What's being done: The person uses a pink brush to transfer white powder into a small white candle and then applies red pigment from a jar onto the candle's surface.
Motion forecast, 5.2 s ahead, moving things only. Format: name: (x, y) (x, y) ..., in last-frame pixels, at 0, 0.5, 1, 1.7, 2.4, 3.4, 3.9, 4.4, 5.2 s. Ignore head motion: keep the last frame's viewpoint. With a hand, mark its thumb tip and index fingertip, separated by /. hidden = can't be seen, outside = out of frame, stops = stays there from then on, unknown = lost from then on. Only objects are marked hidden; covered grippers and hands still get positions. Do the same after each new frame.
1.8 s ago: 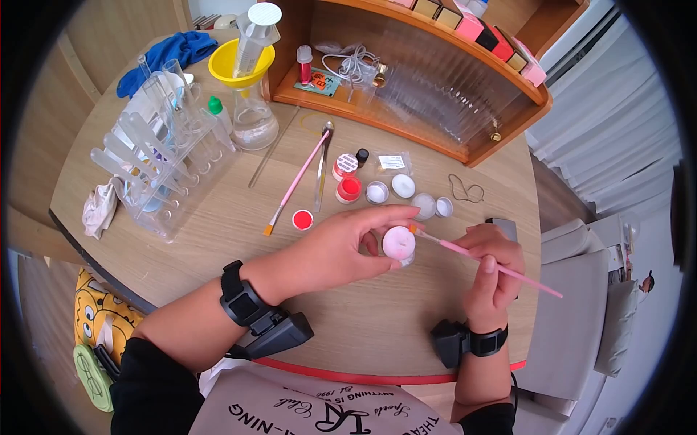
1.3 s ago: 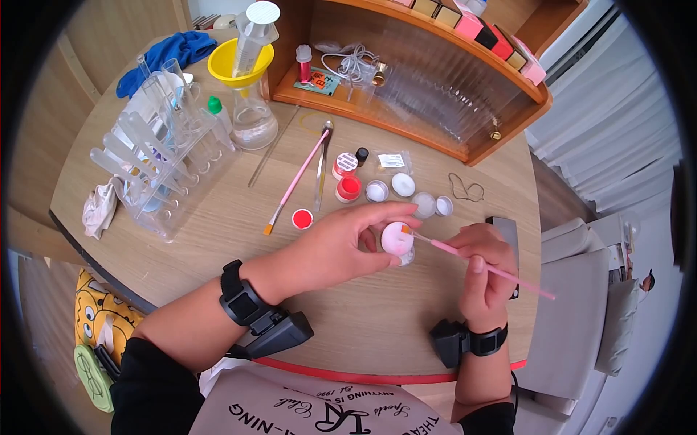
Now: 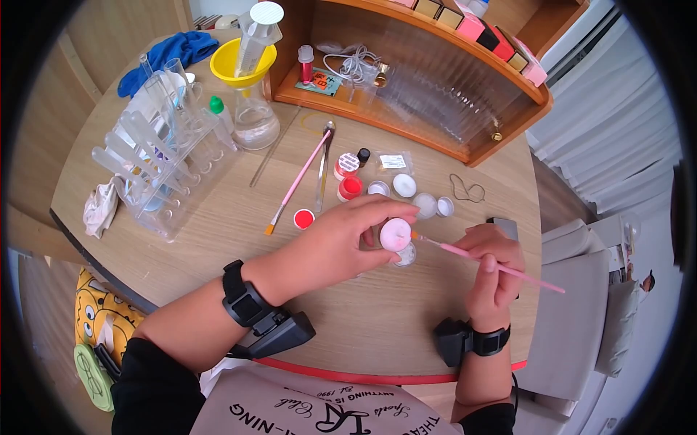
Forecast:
pink flat-tip brush: (488, 262) (476, 274) (492, 262) (486, 266) (524, 255) (499, 226) (486, 227) (468, 245) (479, 261)
small pinkish-white candle: (395, 235) (396, 235) (394, 234) (395, 235) (392, 234) (381, 225) stops
left hand: (395, 261)/(417, 210) (393, 260)/(416, 212) (393, 260)/(415, 209) (390, 259)/(415, 211) (388, 256)/(412, 212) (386, 249)/(404, 214) (368, 235)/(377, 205) (287, 257)/(283, 228) (292, 247)/(295, 210)
right hand: (479, 255)/(470, 259) (476, 262)/(466, 264) (487, 254)/(476, 256) (482, 257)/(475, 253) (526, 257)/(506, 246) (498, 223)/(492, 220) (483, 227)/(483, 223) (471, 255)/(473, 251) (479, 282)/(476, 268)

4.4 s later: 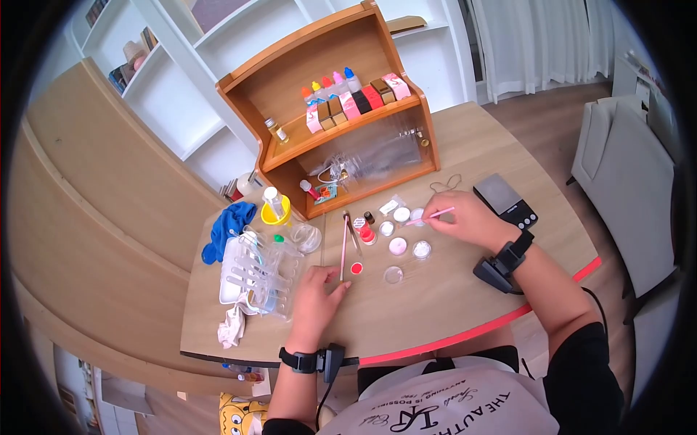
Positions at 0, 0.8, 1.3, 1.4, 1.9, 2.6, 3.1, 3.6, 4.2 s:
pink flat-tip brush: (426, 217) (444, 220) (437, 220) (433, 224) (412, 211) (394, 216) (385, 239) stops
left hand: (347, 287)/(337, 272) (351, 283)/(342, 264) (355, 279)/(346, 263) (355, 279)/(346, 263) (358, 267)/(345, 250) (352, 259)/(340, 244) (349, 274)/(345, 258) stops
right hand: (433, 221)/(432, 218) (457, 231)/(445, 225) (459, 239)/(447, 231) (455, 239)/(444, 231) (434, 228)/(422, 218) (405, 210)/(402, 213) (396, 229)/(392, 234) stops

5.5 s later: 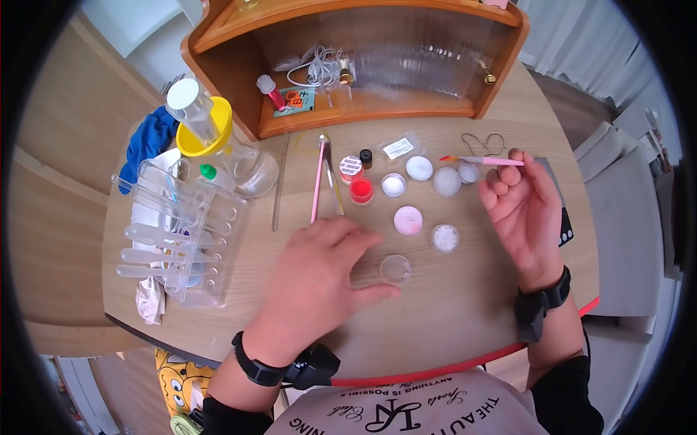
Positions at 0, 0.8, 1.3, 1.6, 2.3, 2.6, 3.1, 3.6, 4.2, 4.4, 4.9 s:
pink flat-tip brush: (486, 160) (486, 162) (533, 153) (585, 126) (558, 219) (544, 264) (534, 282) (537, 272) (532, 273) (522, 283) (517, 287)
small clear jar of white granules: (444, 237) (444, 237) (444, 237) (444, 241) (432, 253) stops
left hand: (379, 284)/(373, 243) (388, 284)/(387, 251) (441, 269)/(449, 231) (447, 258)/(446, 229) (431, 272)/(434, 229) (426, 275)/(430, 227) stops
right hand: (530, 156)/(520, 161) (555, 162)/(531, 164) (570, 159)/(551, 156) (618, 144)/(599, 134) (615, 223)/(587, 217) (598, 282)/(572, 256) (572, 308)/(556, 280) (574, 305)/(550, 274) (569, 298)/(538, 276) (548, 305)/(531, 286) (532, 309)/(526, 293)

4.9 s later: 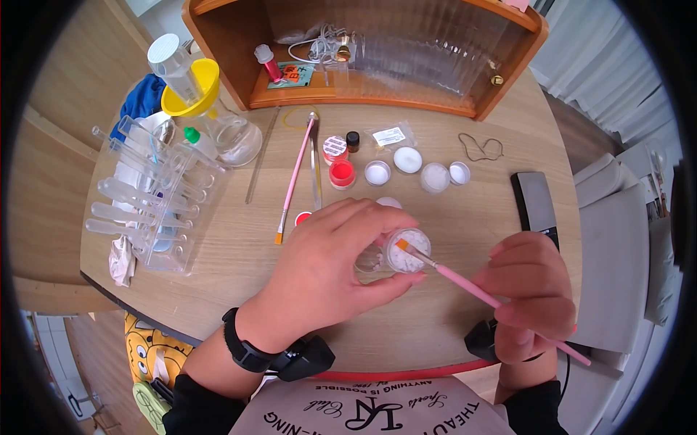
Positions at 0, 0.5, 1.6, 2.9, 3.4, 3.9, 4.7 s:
pink flat-tip brush: (493, 303) (502, 303) (500, 290) (504, 292) (506, 286) (505, 298) (509, 286)
right hand: (506, 331)/(503, 311) (524, 329)/(507, 310) (521, 305)/(505, 294) (529, 300)/(512, 291) (531, 296)/(510, 290) (528, 305)/(509, 301) (531, 295)/(513, 291)

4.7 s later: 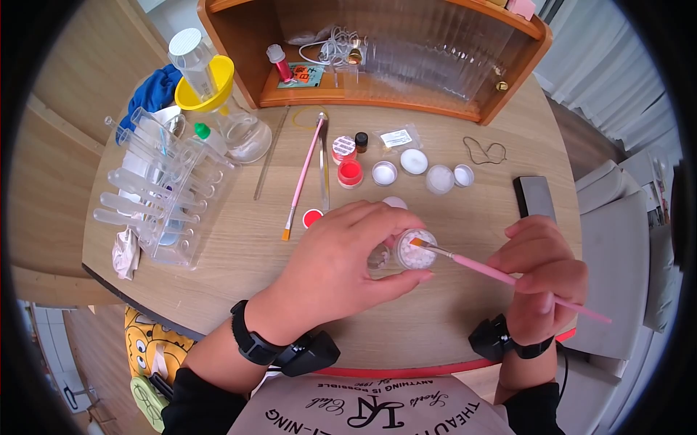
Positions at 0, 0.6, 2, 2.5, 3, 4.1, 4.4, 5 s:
right hand: (532, 289)/(515, 286) (524, 287)/(509, 283) (529, 295)/(512, 290) (531, 295)/(515, 290) (520, 294)/(506, 291) stops

